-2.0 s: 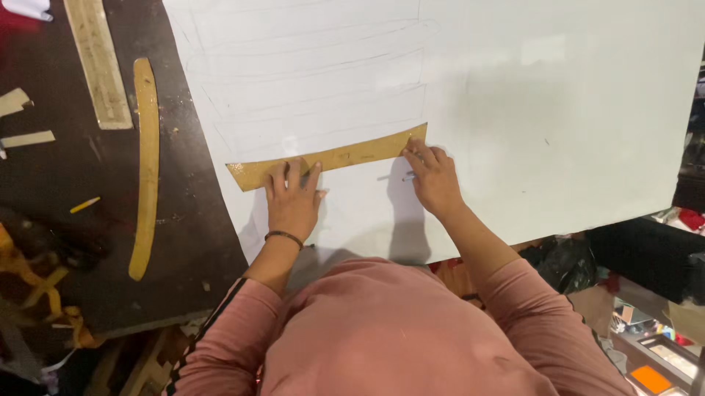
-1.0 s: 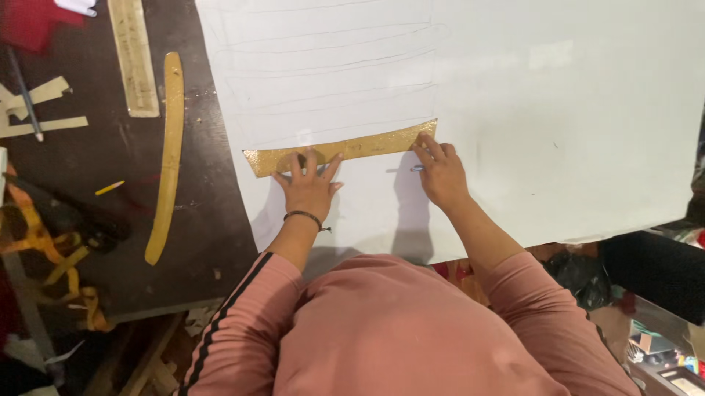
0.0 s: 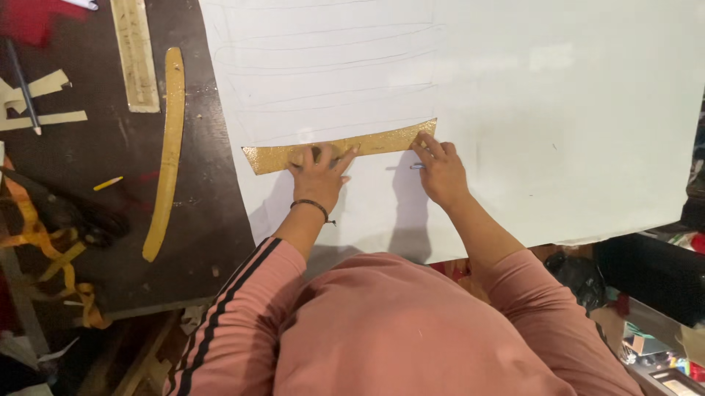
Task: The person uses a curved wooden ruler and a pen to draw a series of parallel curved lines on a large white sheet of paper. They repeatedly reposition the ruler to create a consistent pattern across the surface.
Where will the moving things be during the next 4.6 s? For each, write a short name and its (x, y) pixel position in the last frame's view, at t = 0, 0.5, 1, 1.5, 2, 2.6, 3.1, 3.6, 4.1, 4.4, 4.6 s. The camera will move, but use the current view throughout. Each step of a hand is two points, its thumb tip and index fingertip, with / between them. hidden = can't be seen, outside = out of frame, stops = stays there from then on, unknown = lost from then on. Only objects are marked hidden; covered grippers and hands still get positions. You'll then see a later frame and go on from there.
blue pen: (418, 166) (386, 129) (256, 149) (256, 158) (251, 142) (250, 141) (313, 139) (372, 134) (438, 130) (451, 127) (455, 126)
left hand: (345, 178)/(352, 151) (346, 178)/(349, 154) (344, 173)/(339, 160) (338, 171)/(334, 159) (332, 173)/(330, 159) (323, 181)/(326, 166) (345, 180)/(342, 160) (345, 182)/(347, 158) stops
right hand: (426, 167)/(416, 150) (385, 119)/(381, 127) (250, 163)/(247, 160) (254, 173)/(253, 169) (248, 152)/(244, 151) (249, 149)/(243, 147) (302, 146)/(298, 142) (360, 141)/(358, 136) (421, 133)/(420, 126) (436, 127)/(435, 122) (439, 126)/(437, 121)

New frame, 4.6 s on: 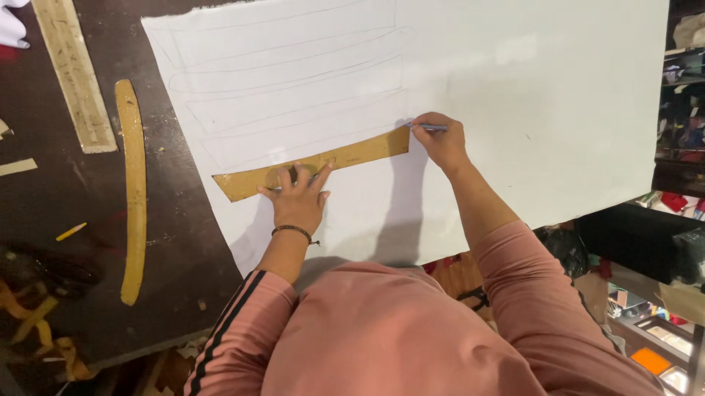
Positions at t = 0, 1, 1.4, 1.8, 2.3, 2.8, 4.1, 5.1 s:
blue pen: (430, 126) (432, 131) (423, 147) (422, 165) (411, 172) (406, 174) (298, 190) (427, 154)
left hand: (326, 193)/(327, 169) (324, 193)/(327, 169) (325, 193)/(328, 169) (326, 192)/(329, 167) (299, 178)/(332, 164) (286, 169)/(328, 171) (284, 166)/(330, 173) (263, 168)/(330, 168)
right hand: (414, 128)/(412, 124) (419, 129)/(418, 124) (416, 142)/(415, 140) (413, 161)/(413, 159) (404, 159)/(403, 151) (394, 163)/(395, 148) (288, 191)/(289, 186) (412, 154)/(413, 154)

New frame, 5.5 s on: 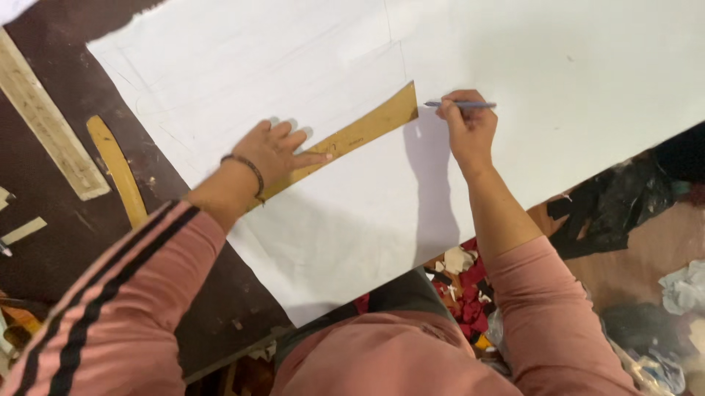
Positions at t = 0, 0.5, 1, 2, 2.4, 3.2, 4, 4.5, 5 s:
wide tan curved template with flared, pointed ends: (319, 154) (301, 164) (301, 165) (303, 166) (303, 166) (301, 167) (282, 154) outside outside
narrow tan curved ruler with rounded ends: (137, 217) (137, 217) (137, 217) (137, 217) (137, 217) (137, 217) (137, 217) (147, 231) (128, 225)
blue pen: (462, 105) (417, 53) (409, 60) (436, 84) (430, 97) (455, 108) (312, 140) outside (340, 196)
left hand: (280, 170)/(330, 159) (315, 184)/(314, 166) (315, 184)/(314, 167) (315, 184)/(314, 166) (316, 185)/(315, 167) (309, 182)/(315, 167) (279, 159)/(274, 146) (162, 236)/(135, 237) (150, 246)/(148, 243)
right hand: (445, 102)/(444, 100) (393, 44)/(390, 46) (392, 46)/(387, 50) (413, 71)/(412, 71) (407, 82)/(406, 84) (441, 89)/(434, 89) (301, 149)/(283, 132) outside (316, 209)/(304, 188)

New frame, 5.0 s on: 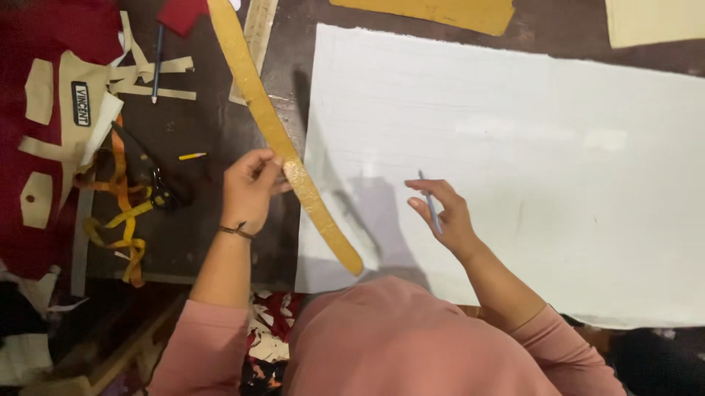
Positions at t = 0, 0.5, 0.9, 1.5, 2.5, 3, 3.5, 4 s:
narrow tan curved ruler with rounded ends: (278, 137) (351, 208) (419, 253) (394, 239) (400, 206) (398, 202) stops
blue pen: (430, 202) (467, 262) (540, 273) (451, 280) (464, 231) stops
left hand: (280, 160)/(279, 157) (373, 235)/(364, 225) (430, 252)/(437, 247) (392, 269)/(396, 244) (394, 235)/(398, 213) (396, 211)/(401, 199) (393, 229)/(397, 207) (389, 231)/(394, 208)
right hand: (408, 201)/(408, 184) (444, 254)/(444, 246) (531, 256)/(530, 250) (445, 273)/(443, 263) (459, 225)/(455, 216) (458, 227)/(455, 218) (457, 227)/(456, 215) (461, 226)/(460, 215)

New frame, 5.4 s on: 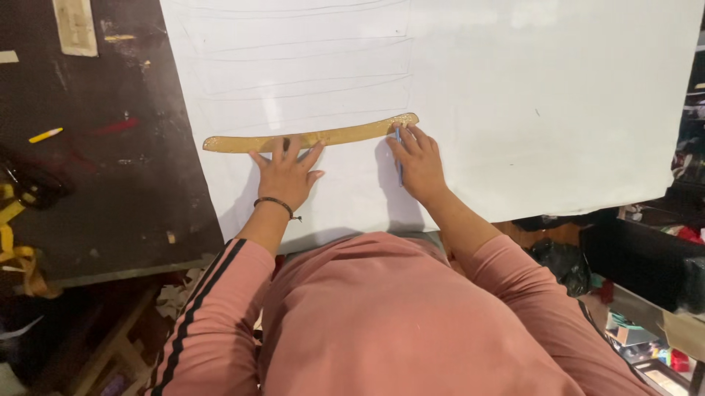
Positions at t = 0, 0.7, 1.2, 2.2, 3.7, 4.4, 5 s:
narrow tan curved ruler with rounded ends: (312, 140) (312, 140) (313, 140) (318, 153) (306, 153) (297, 151) (287, 148)
blue pen: (399, 154) (401, 154) (403, 156) (205, 138) (203, 134) (200, 134) (220, 131)
right hand: (394, 152)/(388, 140) (396, 153)/(390, 142) (396, 155)/(391, 142) (192, 154)/(191, 151) (198, 151)/(200, 149) (194, 146)/(195, 146) (213, 140)/(207, 138)

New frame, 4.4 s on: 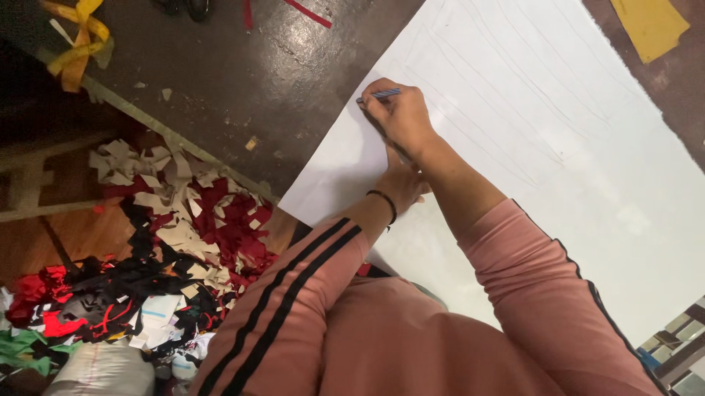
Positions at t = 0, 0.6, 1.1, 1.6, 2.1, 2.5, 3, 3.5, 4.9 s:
blue pen: (381, 95) (397, 108) (442, 145) (482, 188) (513, 224) (519, 229) (525, 235) (524, 240) (511, 234)
left hand: (422, 198)/(432, 188) (417, 199)/(438, 183) (421, 203)/(424, 178) (425, 200)/(440, 181) (425, 197)/(447, 183) stops
right hand: (366, 99)/(365, 99) (384, 108)/(380, 102) (424, 147)/(424, 141) (464, 182)/(466, 179) (503, 214)/(505, 212) (509, 219)/(512, 216) (515, 223)/(516, 221) (517, 230)/(519, 228) (502, 228)/(505, 228)

